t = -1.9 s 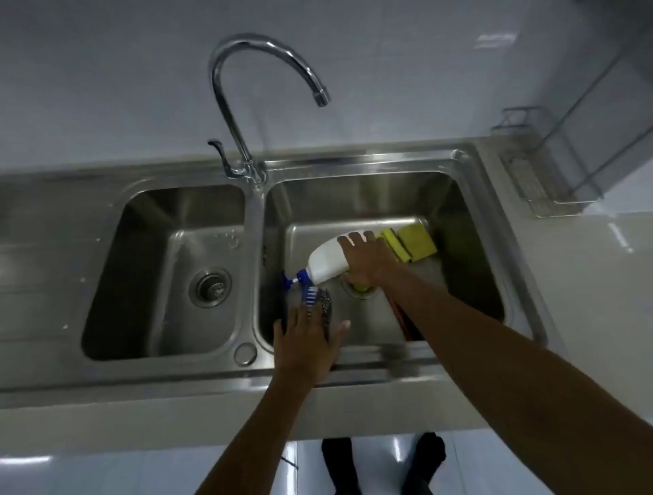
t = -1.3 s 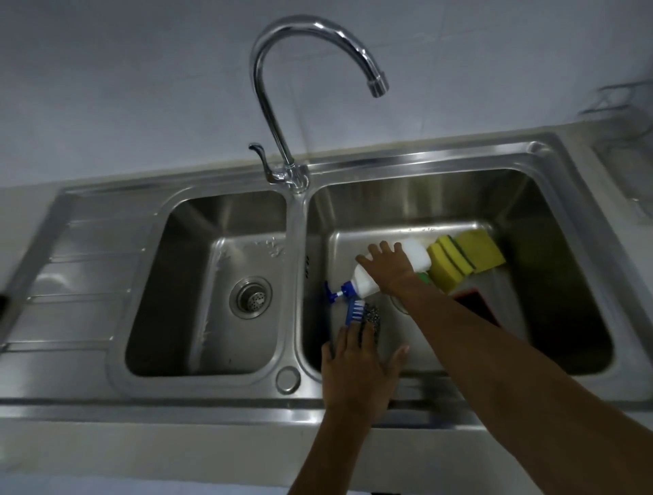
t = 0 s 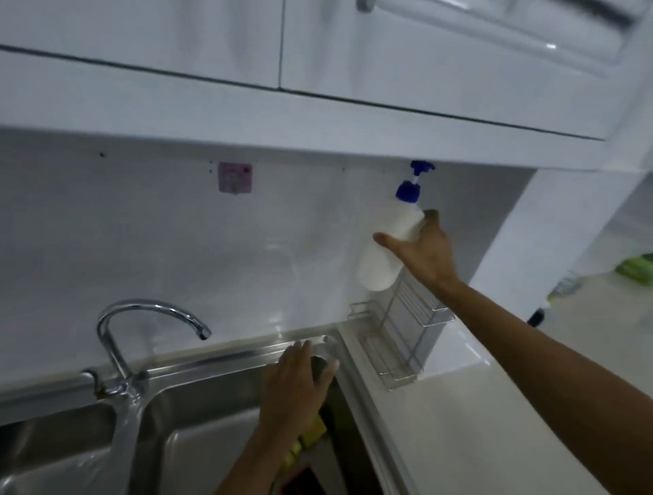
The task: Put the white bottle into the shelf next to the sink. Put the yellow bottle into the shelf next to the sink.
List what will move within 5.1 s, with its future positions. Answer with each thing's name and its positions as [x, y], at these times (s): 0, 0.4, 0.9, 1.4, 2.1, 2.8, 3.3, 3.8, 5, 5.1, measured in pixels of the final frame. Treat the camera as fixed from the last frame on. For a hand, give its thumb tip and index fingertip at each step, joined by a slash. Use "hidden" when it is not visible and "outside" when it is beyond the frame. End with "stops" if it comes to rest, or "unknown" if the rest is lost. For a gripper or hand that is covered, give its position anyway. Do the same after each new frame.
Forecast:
white pump bottle with blue top: [392, 239] [420, 217] [412, 217] [397, 227] [393, 225] stops
yellow bottle with green cap: [255, 482] [255, 482] [255, 482] [255, 482] [255, 482] [255, 482] [253, 482] [253, 480] [409, 252] [405, 250]
left hand: [332, 364]/[305, 339] [396, 279]/[368, 271] [423, 288]/[389, 269] [410, 280]/[388, 270] [412, 282]/[388, 273] [268, 436]/[247, 413] outside outside [411, 276]/[386, 270] [409, 275]/[386, 270]
right hand: [374, 237]/[410, 220] [406, 217]/[444, 200] [399, 215]/[440, 196] [384, 226]/[420, 212] [378, 232]/[421, 214] [273, 397]/[282, 376] outside/[267, 461] outside/[257, 477] [402, 254]/[417, 252] [398, 251]/[413, 248]

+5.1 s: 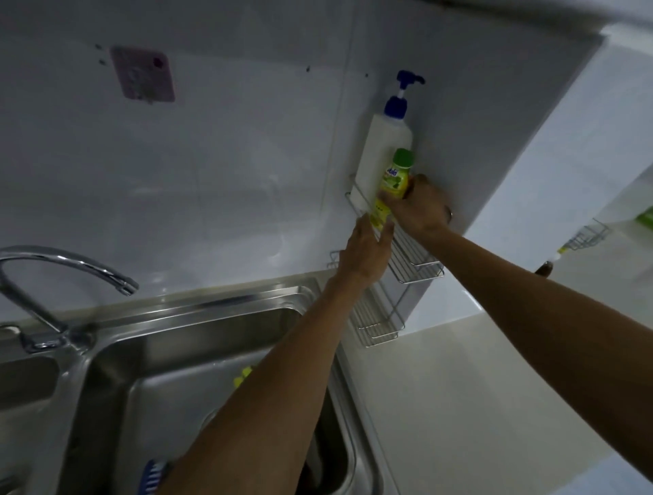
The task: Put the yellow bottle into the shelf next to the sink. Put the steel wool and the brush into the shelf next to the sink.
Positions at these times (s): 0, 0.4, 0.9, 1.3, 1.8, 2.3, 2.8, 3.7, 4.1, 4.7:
steel wool and blue brush: [154, 477] [154, 477] [154, 477] [154, 477] [154, 477] outside [203, 399] [437, 227] [419, 233] [410, 233]
left hand: [392, 220]/[366, 213] [391, 218]/[374, 207] [392, 221]/[372, 207] [304, 267]/[288, 243] [141, 471]/[129, 449] [156, 491]/outside [213, 360]/[221, 378] [434, 199]/[416, 202] [419, 210]/[400, 205] [431, 259]/[407, 229]
right hand: [380, 189]/[401, 185] [367, 193]/[393, 185] [360, 201]/[391, 189] [365, 215]/[401, 200] [183, 469]/[205, 442] outside [198, 387]/[200, 381] [463, 217]/[442, 208] [427, 209]/[432, 206] [425, 219]/[426, 215]

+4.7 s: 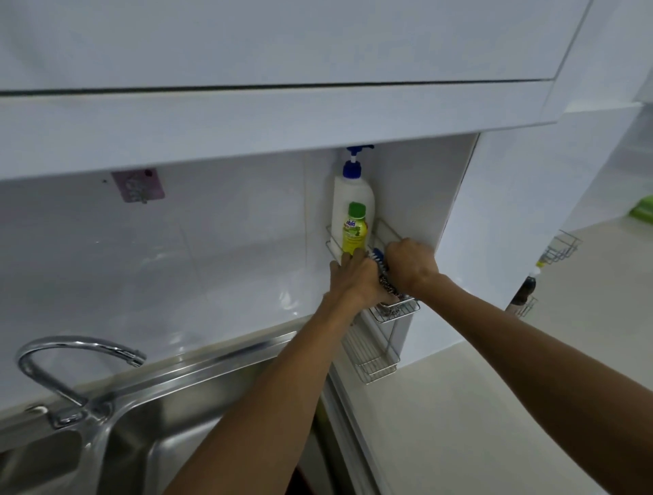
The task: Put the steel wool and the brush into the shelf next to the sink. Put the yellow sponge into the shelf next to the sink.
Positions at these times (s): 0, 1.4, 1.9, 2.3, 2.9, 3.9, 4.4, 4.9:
stack of yellow sponges: [272, 435] [272, 435] [264, 441] [272, 432] [253, 438] [347, 303] stops
left hand: [400, 298]/[379, 272] [234, 456]/[216, 429] [259, 459]/[242, 457] [269, 429]/[246, 435] [252, 419]/[253, 435] [347, 310]/[341, 315] [346, 309]/[332, 296] [348, 318]/[332, 298]
right hand: [392, 262]/[393, 257] [260, 424]/[262, 418] [281, 423]/[294, 415] [285, 430]/[295, 411] [242, 459]/[270, 421] [348, 312]/[349, 313] [348, 307]/[352, 289] [351, 307]/[350, 292]

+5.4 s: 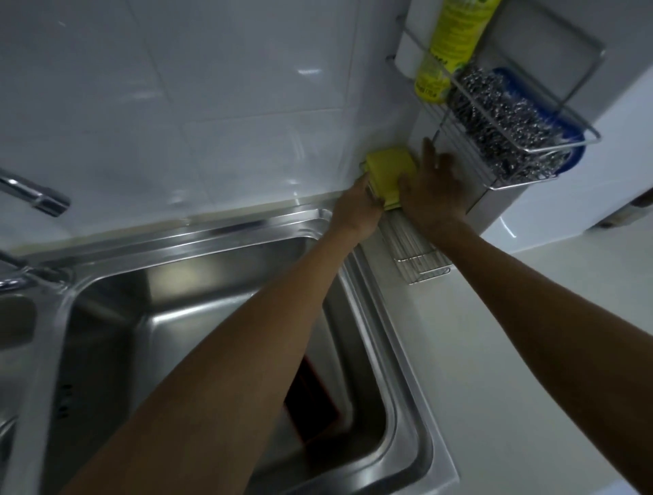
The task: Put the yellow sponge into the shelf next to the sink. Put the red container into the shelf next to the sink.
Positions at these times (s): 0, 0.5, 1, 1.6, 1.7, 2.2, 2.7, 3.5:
red and black container: [310, 402] [310, 402] [297, 401] [287, 403] [290, 382] [407, 253] [429, 238] [410, 239]
left hand: [382, 197]/[368, 171] [235, 386]/[219, 358] [221, 462]/[200, 431] [222, 460]/[198, 427] [226, 442]/[196, 411] [382, 298]/[337, 264] [395, 296]/[364, 260] [392, 297]/[364, 263]
right hand: [403, 174]/[427, 142] [278, 366]/[289, 338] [296, 415]/[307, 385] [280, 393]/[296, 385] [283, 372]/[300, 365] [415, 235]/[433, 238] [429, 217]/[449, 218] [416, 232]/[429, 219]

